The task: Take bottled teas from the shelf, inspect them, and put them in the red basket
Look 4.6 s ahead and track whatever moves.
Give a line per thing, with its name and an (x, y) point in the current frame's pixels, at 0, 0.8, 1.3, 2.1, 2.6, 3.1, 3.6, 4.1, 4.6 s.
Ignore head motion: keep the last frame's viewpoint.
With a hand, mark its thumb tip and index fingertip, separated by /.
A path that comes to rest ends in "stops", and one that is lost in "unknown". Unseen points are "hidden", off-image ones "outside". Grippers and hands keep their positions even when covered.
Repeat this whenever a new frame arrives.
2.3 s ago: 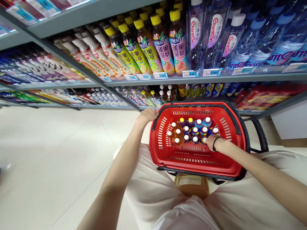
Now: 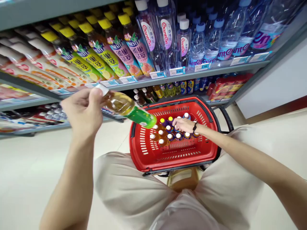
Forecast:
green-label tea bottle with white cap: (128, 107) (169, 126) (163, 131) (162, 131) (162, 130) (160, 129) (163, 131) (157, 130) (159, 133)
left hand: (105, 89)/(107, 99) (156, 119)/(157, 102) (150, 118)/(156, 103) (140, 113)/(159, 105) (144, 117)/(157, 103) (154, 122)/(156, 104) (157, 125)/(160, 113) (147, 119)/(149, 108) (152, 116)/(153, 114)
right hand: (177, 123)/(174, 128) (176, 120)/(165, 142) (169, 131)/(161, 140) (168, 140)/(169, 136) (168, 137)/(165, 137) (166, 145)/(168, 132) (166, 148)/(172, 133) (167, 141)/(164, 143) (166, 146)/(164, 139)

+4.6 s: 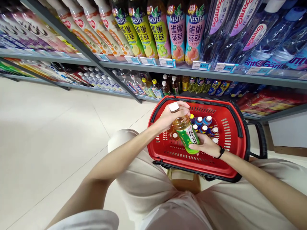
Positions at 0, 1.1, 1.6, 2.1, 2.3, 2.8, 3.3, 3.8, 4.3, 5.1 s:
green-label tea bottle with white cap: (185, 130) (183, 126) (185, 125) stops
left hand: (189, 111)/(188, 108) (168, 95)/(176, 100) (167, 95)/(176, 100) (164, 94)/(175, 100) (164, 93)/(174, 100) (169, 98)/(173, 101) (169, 97)/(171, 100) (167, 96)/(171, 99) stops
right hand: (188, 146)/(184, 136) (193, 139)/(189, 133) (191, 139)/(191, 134) (197, 132)/(191, 131) (196, 133)/(192, 133) (195, 134)/(195, 137) (195, 133)/(191, 132) (193, 136)/(194, 129) (197, 133)/(194, 129) (191, 141)/(193, 125)

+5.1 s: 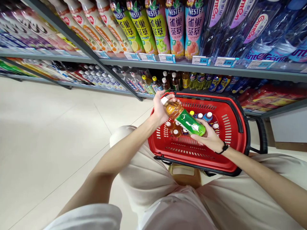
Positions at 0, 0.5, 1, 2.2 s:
left hand: (165, 90)/(170, 95) (164, 90)/(170, 94) (164, 89)/(170, 95) (159, 86)/(164, 90)
right hand: (190, 136)/(193, 121) (196, 127)/(193, 121) (193, 131)/(194, 121) (201, 123)/(193, 124)

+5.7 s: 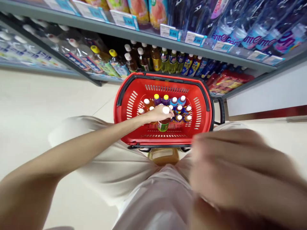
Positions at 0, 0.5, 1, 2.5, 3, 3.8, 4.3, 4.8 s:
green-label tea bottle with white cap: (164, 121) (164, 125) (158, 125) (156, 126) stops
green-label tea bottle with white cap: (145, 61) (145, 61) (145, 61) (145, 61) (147, 65) (120, 51) (175, 101) (174, 105)
left hand: (172, 115)/(172, 117) (167, 126)/(162, 125) (160, 129)/(159, 125) (143, 59)/(141, 61) (154, 61)/(151, 59) (121, 47)/(109, 39) (165, 70)/(159, 62) (164, 84)/(159, 78)

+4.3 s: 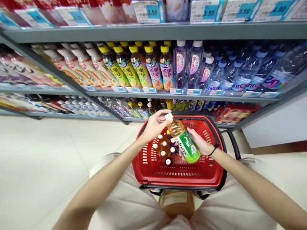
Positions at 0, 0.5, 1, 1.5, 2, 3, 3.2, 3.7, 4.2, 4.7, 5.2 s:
green-label tea bottle with white cap: (183, 139) (184, 143) (184, 143) (184, 142) (175, 133) (177, 136) stops
left hand: (173, 119)/(170, 112) (173, 129)/(170, 123) (173, 130)/(170, 123) (171, 128)/(169, 121) (158, 117)/(159, 112) (160, 120)/(160, 115) stops
right hand: (186, 128)/(176, 143) (183, 133)/(176, 142) (183, 134)/(177, 139) (184, 134)/(177, 141) (186, 139)/(179, 150) (187, 141)/(181, 153) (187, 141)/(182, 154) (187, 141)/(180, 154) (186, 142)/(180, 153) stops

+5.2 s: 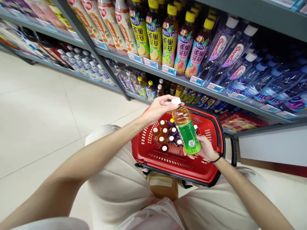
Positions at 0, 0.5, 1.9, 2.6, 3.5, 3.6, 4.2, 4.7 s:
green-label tea bottle with white cap: (186, 128) (186, 127) (186, 124) (189, 131) (186, 117) (185, 117) (186, 116) (187, 121)
left hand: (180, 107)/(179, 101) (180, 107)/(179, 101) (178, 106)/(180, 96) (181, 112)/(177, 105) (174, 101)/(174, 96) (175, 102)/(174, 95) (177, 103)/(176, 95) (180, 109)/(176, 107)

